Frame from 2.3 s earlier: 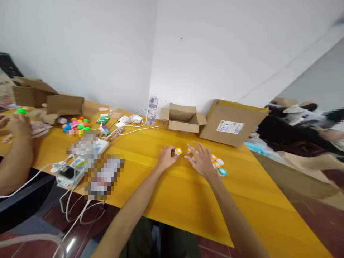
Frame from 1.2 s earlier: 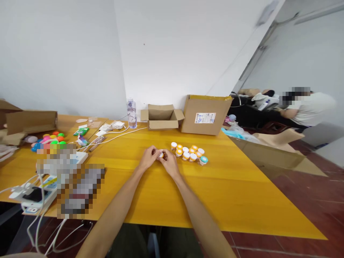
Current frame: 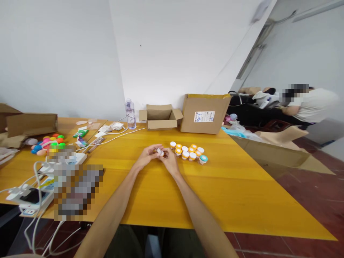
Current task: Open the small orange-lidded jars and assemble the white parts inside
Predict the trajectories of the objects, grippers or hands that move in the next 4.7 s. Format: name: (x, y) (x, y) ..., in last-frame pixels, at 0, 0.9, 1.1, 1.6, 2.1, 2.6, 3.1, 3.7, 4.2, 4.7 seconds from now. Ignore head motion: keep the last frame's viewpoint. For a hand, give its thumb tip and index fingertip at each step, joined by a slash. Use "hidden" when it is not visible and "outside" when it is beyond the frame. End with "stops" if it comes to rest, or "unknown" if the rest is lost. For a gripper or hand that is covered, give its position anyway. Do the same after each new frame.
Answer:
clear plastic cap: (159, 150) (158, 151) (159, 151) (159, 150) (159, 150) (160, 150) (157, 148) (132, 145) stops
left hand: (161, 154)/(161, 146) (161, 154)/(161, 147) (163, 156)/(161, 148) (162, 154)/(161, 147) (163, 154)/(162, 147) (163, 155)/(162, 148) (158, 147)/(154, 146) (135, 146)/(134, 144) (145, 142)/(143, 138) (161, 153)/(161, 153)

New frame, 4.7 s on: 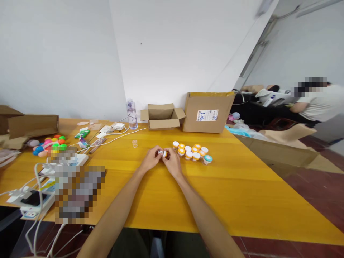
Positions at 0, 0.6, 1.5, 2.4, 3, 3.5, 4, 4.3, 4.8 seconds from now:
small white printed piece: hidden hidden (156, 149) (163, 150) (163, 150) (157, 148) (142, 148) (141, 147) (139, 147)
left hand: (164, 153)/(164, 154) (163, 153)/(162, 155) (159, 149)/(161, 149) (165, 153)/(165, 151) (166, 153)/(166, 151) (159, 148)/(159, 148) (143, 149)/(144, 148) (150, 145)/(151, 146) (163, 150)/(161, 150)
right hand: (162, 155)/(161, 152) (162, 157)/(160, 155) (161, 157)/(161, 153) (165, 148)/(164, 155) (165, 148)/(164, 157) (167, 146)/(164, 157) (162, 150)/(161, 153) stops

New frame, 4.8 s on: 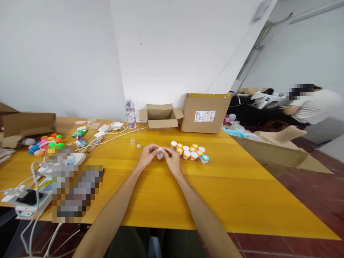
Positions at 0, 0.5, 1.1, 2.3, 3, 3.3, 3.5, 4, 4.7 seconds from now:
small white printed piece: (160, 149) (161, 149) (161, 149) (147, 148) (138, 148) (134, 149) stops
small white printed piece: (161, 149) (162, 149) (162, 150) (161, 150) (158, 152) (157, 153) (158, 151) (153, 147) (139, 149)
left hand: (161, 149)/(159, 150) (162, 150)/(162, 149) (163, 151)/(164, 149) (145, 148)/(149, 148) (135, 149)/(138, 146) (133, 147)/(138, 143) (153, 146)/(156, 147) (152, 145)/(153, 147) (137, 148)/(140, 150)
right hand: (161, 150)/(158, 149) (163, 150)/(160, 155) (163, 149)/(160, 155) (163, 148)/(161, 155) (160, 151)/(158, 155) (158, 153)/(155, 154) (159, 152)/(155, 152) (160, 153)/(158, 149) (154, 159)/(154, 156)

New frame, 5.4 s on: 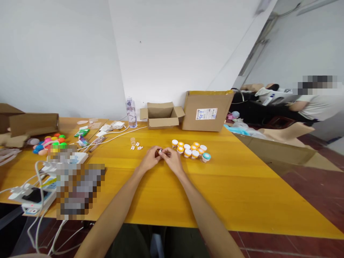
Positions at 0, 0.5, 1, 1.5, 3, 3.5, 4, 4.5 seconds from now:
left hand: (161, 156)/(164, 152) (165, 155)/(163, 152) (165, 156)/(163, 151) (162, 156)/(161, 152) (159, 159)/(159, 158) stops

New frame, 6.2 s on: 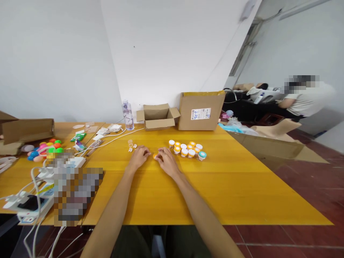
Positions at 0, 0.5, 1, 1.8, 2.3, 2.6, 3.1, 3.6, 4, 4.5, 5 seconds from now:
left hand: (149, 154)/(149, 156) (155, 159)/(159, 154) (157, 160)/(158, 157) (155, 159)/(156, 156) (152, 153)/(153, 150) (151, 156)/(154, 151) (154, 156)/(157, 158) (156, 153)/(158, 155) (155, 152)/(156, 154) (150, 153)/(151, 155) (157, 154)/(160, 155)
right hand: (155, 157)/(154, 159) (156, 157)/(155, 159) (156, 157)/(156, 159) (161, 154)/(158, 156) (162, 153)/(158, 154) (162, 155)/(158, 155) (160, 156)/(156, 156) (157, 156)/(155, 155) (156, 155)/(155, 156) (154, 161)/(151, 159) (161, 152)/(157, 152)

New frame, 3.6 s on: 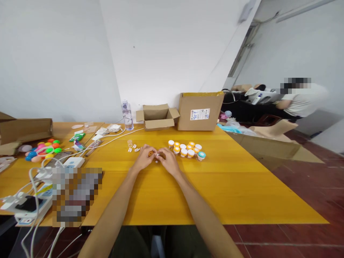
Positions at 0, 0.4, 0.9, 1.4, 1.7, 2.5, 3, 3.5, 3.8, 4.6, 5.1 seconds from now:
left hand: (156, 153)/(158, 155) (154, 152)/(155, 154) (149, 153)/(151, 156) (156, 155)/(159, 155) (153, 155)/(158, 153) (149, 154)/(151, 155) (148, 154)/(150, 156) (148, 154)/(150, 156) (149, 155)/(150, 157) (148, 155)/(147, 157) (149, 156)/(149, 153)

